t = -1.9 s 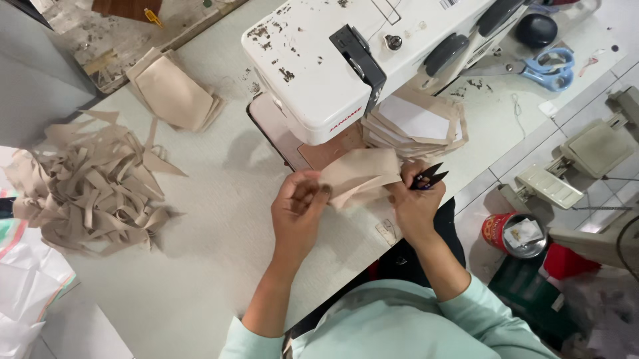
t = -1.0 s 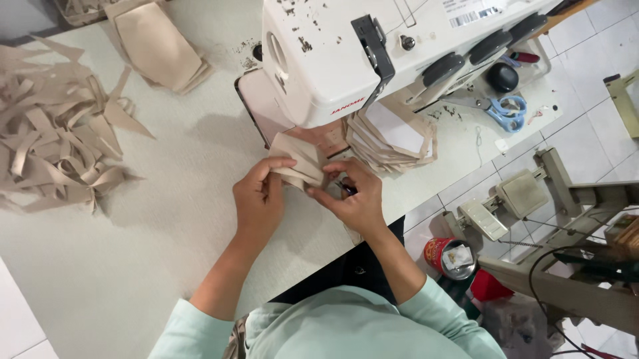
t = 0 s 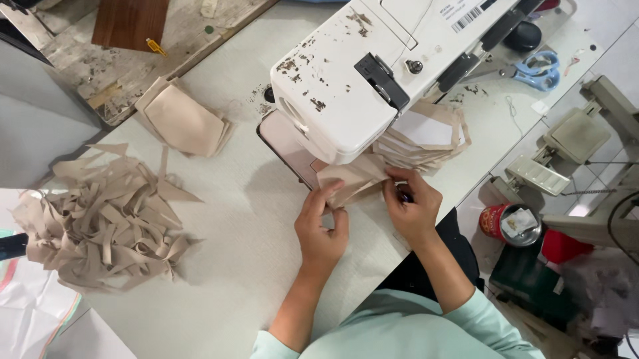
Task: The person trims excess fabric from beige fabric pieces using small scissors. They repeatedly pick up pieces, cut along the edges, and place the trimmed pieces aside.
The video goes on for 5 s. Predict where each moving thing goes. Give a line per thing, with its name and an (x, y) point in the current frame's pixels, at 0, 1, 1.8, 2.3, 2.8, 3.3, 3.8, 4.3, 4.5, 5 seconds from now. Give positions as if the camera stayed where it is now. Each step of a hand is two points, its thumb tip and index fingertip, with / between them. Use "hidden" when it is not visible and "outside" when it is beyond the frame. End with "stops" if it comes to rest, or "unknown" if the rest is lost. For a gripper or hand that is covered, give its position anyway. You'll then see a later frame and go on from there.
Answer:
small black thread snips: (404, 194) (409, 194) (434, 180) (429, 177) (438, 155) (455, 148) (406, 214) (436, 189) (435, 188) (390, 210)
plain beige fabric piece: (352, 179) (359, 179) (290, 165) (191, 105) (191, 113) stops
beige fabric piece with white interfacing: (424, 128) (424, 128) (424, 128) (424, 128) (424, 128) (411, 134) (380, 190) (363, 211) (349, 193) (306, 201)
left hand: (336, 206)/(339, 183) (325, 194)/(325, 174) (281, 193)/(264, 171) (229, 142)/(176, 136) (317, 202)/(279, 181) (320, 206)/(310, 185) (398, 246)/(354, 174) (346, 212)/(341, 193) (330, 222)/(330, 188) (340, 208)/(323, 182)
right hand: (392, 176)/(391, 174) (399, 187)/(391, 177) (430, 167)/(405, 175) (419, 165)/(397, 176) (412, 156)/(423, 131) (430, 140)/(429, 132) (372, 200)/(359, 207) (396, 194)/(405, 193) (394, 186)/(403, 185) (399, 189)/(367, 196)

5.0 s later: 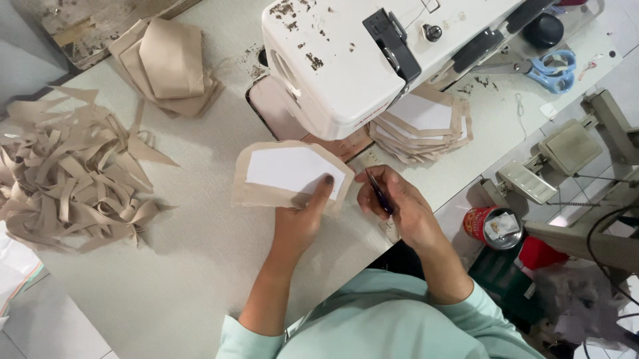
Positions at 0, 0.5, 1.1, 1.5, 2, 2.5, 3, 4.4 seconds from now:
small black thread snips: (380, 194) (367, 200) (366, 203) (366, 202) (365, 202) (366, 201) (367, 201) (372, 200)
left hand: (327, 186)/(313, 157) (320, 196)/(311, 160) (331, 206)/(318, 166) (335, 205)/(317, 165) (342, 204)/(315, 162) (352, 202)/(306, 160) (353, 213)/(313, 160) (352, 205)/(315, 165)
right hand: (394, 173)/(358, 178) (368, 196)/(355, 210) (364, 197)/(355, 212) (362, 196)/(352, 211) (359, 194)/(350, 210) (359, 194)/(351, 206) (358, 193)/(351, 204) (368, 193)/(365, 214)

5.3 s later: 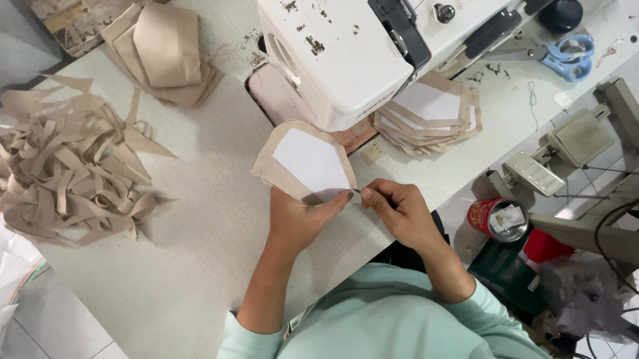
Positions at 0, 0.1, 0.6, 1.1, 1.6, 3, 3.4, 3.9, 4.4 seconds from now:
small black thread snips: (371, 195) (372, 196) (372, 196) (426, 181) (439, 172) (373, 197) stops
beige fabric piece with white interfacing: (306, 164) (306, 164) (309, 164) (344, 197) (367, 172) (311, 160) stops
left hand: (359, 199)/(314, 165) (358, 201)/(316, 162) (356, 203)/(310, 159) (341, 234)/(327, 225) (342, 203)/(343, 164) (348, 193)/(328, 162) (351, 192)/(332, 164) stops
right hand: (366, 188)/(363, 208) (364, 187)/(361, 207) (362, 187)/(360, 206) (403, 192)/(402, 185) (401, 169)/(405, 174) (376, 196)/(362, 202) (370, 191)/(361, 206) stops

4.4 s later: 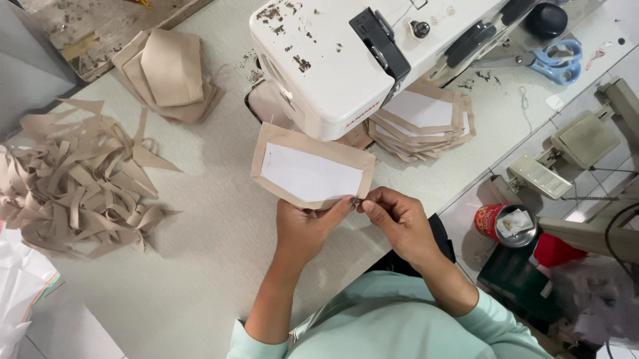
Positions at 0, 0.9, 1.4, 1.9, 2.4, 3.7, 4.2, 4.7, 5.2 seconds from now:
small black thread snips: (363, 204) (363, 204) (362, 204) (363, 204) (419, 202) (390, 168) (380, 170) (388, 165) (377, 166)
beige fabric piece with white interfacing: (313, 171) (312, 169) (313, 170) (313, 170) (348, 204) (336, 178) (339, 174) (357, 177) (358, 184)
left hand: (349, 204)/(326, 173) (349, 206)/(325, 175) (351, 204)/(328, 176) (351, 204)/(331, 176) (346, 247)/(335, 253) (322, 186)/(322, 179) (335, 186)/(340, 182) (361, 200)/(353, 179) (343, 200)/(342, 166)
right hand: (364, 196)/(360, 212) (368, 199)/(361, 212) (365, 197)/(358, 212) (366, 200)/(359, 215) (392, 203)/(385, 183) (352, 176)/(358, 174) (348, 175)/(352, 166) (351, 169)/(354, 158) (347, 184)/(346, 165)

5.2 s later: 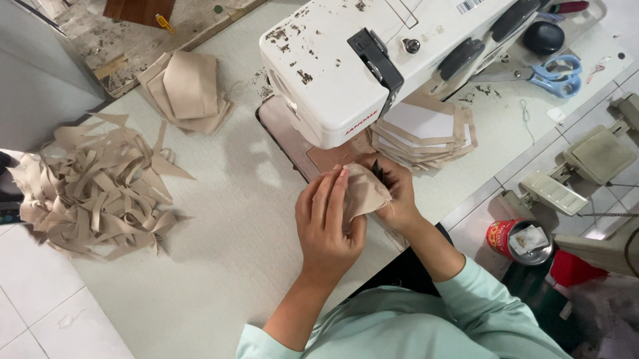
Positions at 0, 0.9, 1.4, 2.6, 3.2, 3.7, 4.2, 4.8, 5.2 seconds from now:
small black thread snips: (379, 174) (378, 177) (372, 191) (388, 167) (381, 171) (381, 172) (375, 177) stops
beige fabric piece with white interfacing: (361, 190) (358, 197) (347, 208) (359, 197) (354, 203) (349, 205) (343, 209) stops
left hand: (347, 206)/(345, 172) (347, 196)/(341, 177) (330, 190)/(335, 183) (347, 215)/(350, 195) (353, 203)/(348, 192) (342, 195)/(347, 200) (343, 194)/(343, 190) (329, 192)/(328, 191) (333, 194)/(331, 194)
right hand: (350, 190)/(350, 173) (348, 178)/(346, 164) (336, 201)/(342, 189) (365, 174)/(351, 171) (356, 169)/(356, 181) (363, 178)/(362, 185) (341, 202)/(344, 191) (352, 204)/(347, 192) (349, 210)/(342, 195)

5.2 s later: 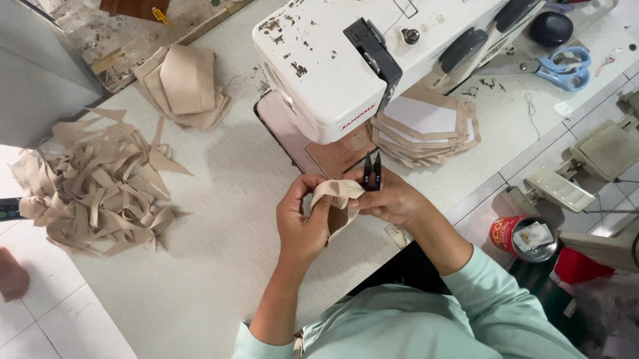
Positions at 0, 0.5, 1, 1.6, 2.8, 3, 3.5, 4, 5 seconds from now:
small black thread snips: (371, 175) (370, 180) (369, 176) (370, 179) (381, 172) (380, 172) (395, 168) (393, 187) (376, 196)
beige fabric piece with white interfacing: (337, 204) (339, 208) (343, 204) (342, 205) (348, 182) (347, 182) (340, 178) (323, 194) (351, 198)
left hand: (331, 189)/(329, 189) (332, 189)/(336, 192) (323, 185)/(333, 187) (323, 184)/(332, 191) (339, 187)/(333, 178) (338, 186)/(336, 176) (326, 190)/(289, 159) (319, 187)/(286, 173) (350, 193)/(350, 192)
right hand: (348, 206)/(341, 190) (346, 210)/(349, 205) (350, 201)/(348, 197) (344, 213)/(350, 206) (330, 190)/(335, 190) (331, 186)/(336, 185) (357, 183)/(369, 183) (362, 198)/(359, 172) (335, 199)/(347, 163)

